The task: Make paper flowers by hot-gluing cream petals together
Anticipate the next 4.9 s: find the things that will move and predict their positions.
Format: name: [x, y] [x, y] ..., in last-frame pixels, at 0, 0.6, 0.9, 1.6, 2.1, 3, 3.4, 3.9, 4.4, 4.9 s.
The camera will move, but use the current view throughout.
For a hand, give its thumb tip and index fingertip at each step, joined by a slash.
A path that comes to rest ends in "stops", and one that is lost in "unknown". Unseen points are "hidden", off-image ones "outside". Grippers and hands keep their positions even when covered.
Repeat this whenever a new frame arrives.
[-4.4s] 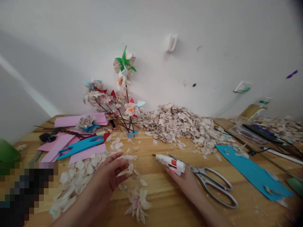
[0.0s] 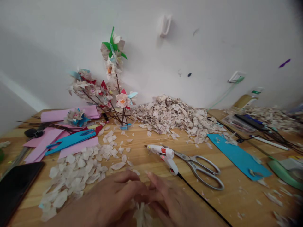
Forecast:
cream flower with pink center: [142, 213] [142, 213] [142, 214] [140, 212] [140, 212] [140, 211] [143, 211] [147, 206] [149, 202] [149, 197]
left hand: [127, 208]/[151, 206] [120, 221]/[148, 206] [124, 218]/[149, 209] [117, 220]/[148, 195] [115, 225]/[144, 201] [111, 217]/[141, 183] [117, 217]/[139, 176] [131, 214]/[144, 173] [132, 211]/[143, 169] [126, 207]/[141, 162]
right hand: [152, 204]/[148, 173] [151, 204]/[147, 172] [148, 206]/[142, 176] [150, 206]/[138, 179] [148, 205]/[140, 206] [144, 198]/[140, 207] [143, 202]/[141, 205] [149, 203]/[149, 200] [148, 199]/[151, 192] [147, 195]/[149, 190]

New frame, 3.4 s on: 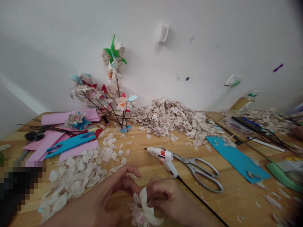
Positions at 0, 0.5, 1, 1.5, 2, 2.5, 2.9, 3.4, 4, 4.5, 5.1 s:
cream flower with pink center: [143, 213] [146, 208] [149, 205] [149, 200] [151, 177] [147, 165] [140, 174] [140, 170] [141, 169] [147, 168] [151, 184]
left hand: [117, 220]/[139, 179] [131, 216]/[144, 175] [132, 213]/[143, 171] [126, 210]/[141, 165] [125, 198]/[138, 155] [141, 173]/[126, 154] [144, 177]/[129, 160] [142, 177]/[132, 161] [141, 175]/[129, 160] [140, 181]/[133, 165] [137, 175]/[131, 159]
right hand: [143, 204]/[141, 207] [149, 206]/[149, 202] [148, 202]/[150, 195] [147, 198]/[149, 193] [151, 182]/[149, 183] [149, 172]/[143, 180] [142, 185]/[137, 194] [142, 179]/[139, 190] [144, 178]/[140, 191] [147, 176]/[145, 190] [154, 184]/[150, 191]

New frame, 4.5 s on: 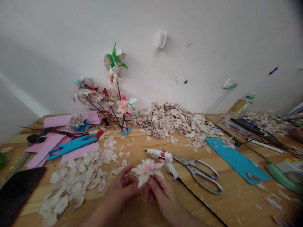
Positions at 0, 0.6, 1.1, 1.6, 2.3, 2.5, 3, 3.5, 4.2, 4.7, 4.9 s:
cream flower with pink center: [147, 170] [152, 185] [151, 185] [141, 198] [144, 181] [137, 190] [137, 197] [136, 200] [78, 146] [96, 164] [104, 172]
left hand: [141, 182]/[134, 167] [138, 176]/[132, 160] [127, 161]/[121, 153] [126, 166]/[124, 158] [118, 158]/[115, 154] [117, 157]/[115, 153] [126, 164]/[127, 161] [137, 182]/[139, 173] [75, 137]/[87, 139] unknown
right hand: [148, 177]/[145, 191] [154, 185]/[150, 192] [150, 182]/[153, 197] [143, 192]/[141, 196] [144, 187]/[140, 195] [143, 194]/[139, 204] [142, 194]/[137, 206] [144, 195]/[141, 204] [194, 148]/[190, 158] unknown

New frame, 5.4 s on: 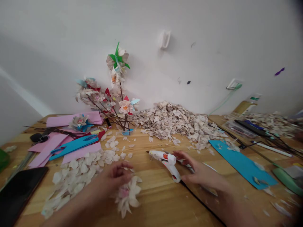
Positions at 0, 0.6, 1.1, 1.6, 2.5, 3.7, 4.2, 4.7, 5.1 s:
white hot glue gun: [166, 159] [169, 156] [170, 157] [175, 156] [169, 166] [177, 170] [170, 175] stops
cream petal: hidden hidden hidden [127, 164] [147, 179] [132, 167] [129, 164] stops
left hand: [135, 170]/[133, 165] [119, 158]/[119, 153] [111, 158]/[115, 151] [120, 178]/[132, 171] [141, 177]/[130, 163] [135, 165]/[123, 153] [133, 164]/[119, 150] stops
right hand: [182, 177]/[174, 153] [163, 162]/[161, 155] [162, 162]/[160, 157] [164, 168]/[165, 162] [151, 186]/[154, 171] [163, 179]/[163, 183] [160, 185]/[160, 183] [160, 184]/[155, 176] [159, 184]/[154, 172]

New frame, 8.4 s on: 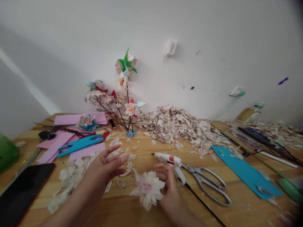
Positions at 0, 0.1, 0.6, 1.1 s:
cream flower with pink center: [147, 189] [152, 187] [158, 188] [154, 197]
cream petal: [125, 156] [125, 156] [130, 163] [131, 166]
left hand: [129, 157]/[121, 146] [128, 157]/[120, 145] [136, 163]/[125, 151] [137, 166]/[128, 152]
right hand: [145, 189]/[155, 168] [148, 186]/[160, 167] [154, 187]/[167, 167] [152, 196]/[160, 173]

